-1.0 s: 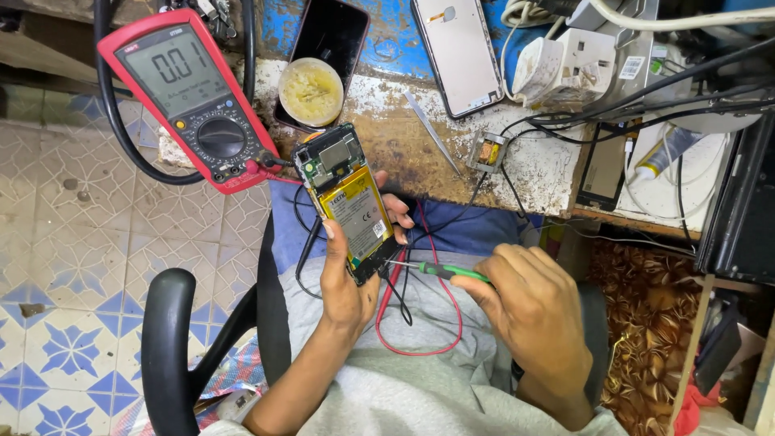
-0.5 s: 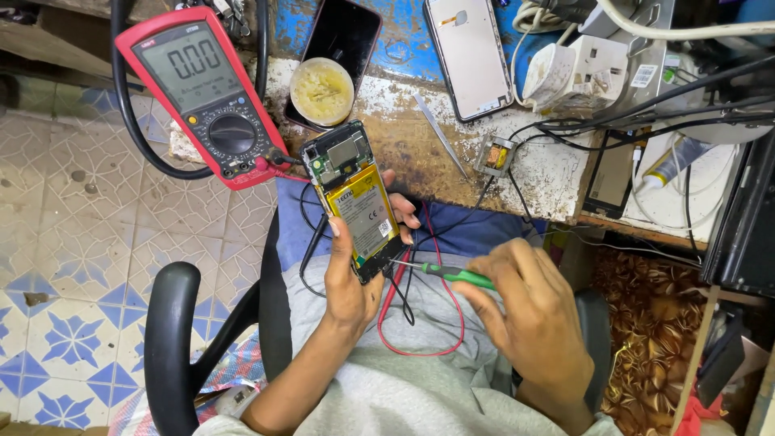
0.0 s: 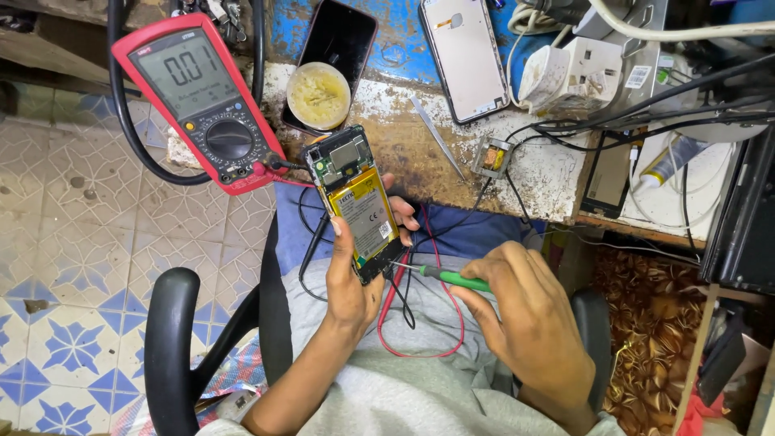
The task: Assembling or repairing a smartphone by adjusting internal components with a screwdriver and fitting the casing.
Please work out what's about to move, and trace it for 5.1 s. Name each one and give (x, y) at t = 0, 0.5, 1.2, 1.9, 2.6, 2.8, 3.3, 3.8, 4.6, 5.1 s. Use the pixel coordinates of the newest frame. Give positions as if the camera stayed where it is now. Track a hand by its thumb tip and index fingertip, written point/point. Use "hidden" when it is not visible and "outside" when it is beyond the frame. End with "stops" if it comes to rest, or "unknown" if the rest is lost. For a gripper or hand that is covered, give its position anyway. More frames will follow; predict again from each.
opened smartphone with yellow battery: (356, 205) (347, 199) (318, 208) (321, 219) (320, 225) (317, 227) (312, 219) (309, 215) (300, 226) (301, 228)
green-handled screwdriver: (446, 275) (446, 264) (395, 154) (372, 169) stops
rose-gold phone back cover: (464, 56) (464, 56) (464, 56) (464, 56) (464, 56) (444, 56) (392, 81) (379, 80) (391, 167) (386, 191)
left hand: (337, 219)/(387, 179) (320, 214)/(381, 173) (279, 220)/(352, 177) (299, 236)/(358, 198) (289, 235)/(359, 206) (288, 236)/(356, 209) (281, 222)/(352, 198) (276, 217)/(350, 196) (254, 232)/(347, 205) (258, 237)/(348, 208)
right hand: (454, 289)/(471, 276) (456, 273)/(467, 261) (410, 177)/(413, 155) (478, 131)/(459, 128) (476, 89)/(481, 57) (479, 78)/(485, 40) (417, 112)/(392, 69) (406, 122)/(384, 87) (401, 207)/(408, 178) (396, 232)/(408, 203)

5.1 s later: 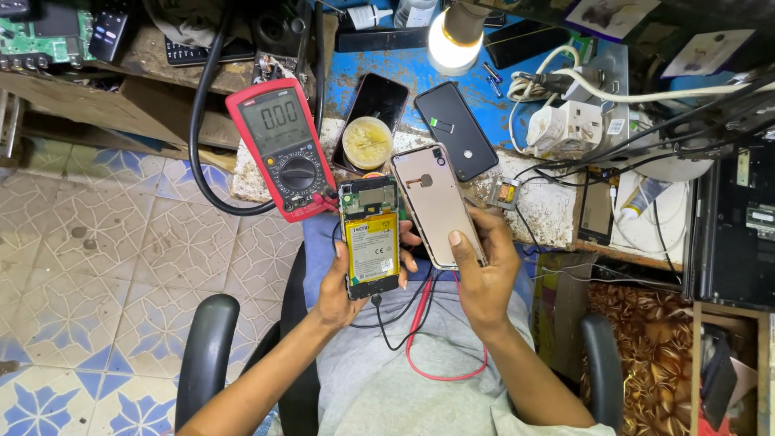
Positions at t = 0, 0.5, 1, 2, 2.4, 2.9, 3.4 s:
opened smartphone with yellow battery: (371, 236) (351, 242) (353, 240) (364, 242) (360, 236) (366, 239) (393, 203)
rose-gold phone back cover: (438, 206) (382, 224) (394, 252) (409, 246) (406, 247) (415, 246) (444, 214)
left hand: (339, 241)/(406, 221) (368, 265)/(407, 226) (375, 257)/(388, 239) (393, 261)/(386, 235) (403, 253)/(394, 251) (402, 260)/(399, 239) (428, 232)/(414, 206)
right hand: (456, 233)/(463, 211) (394, 283)/(376, 265) (409, 259)/(421, 233) (430, 253)/(426, 220) (411, 242)/(414, 219) (410, 230)/(417, 223) (449, 190)/(461, 177)

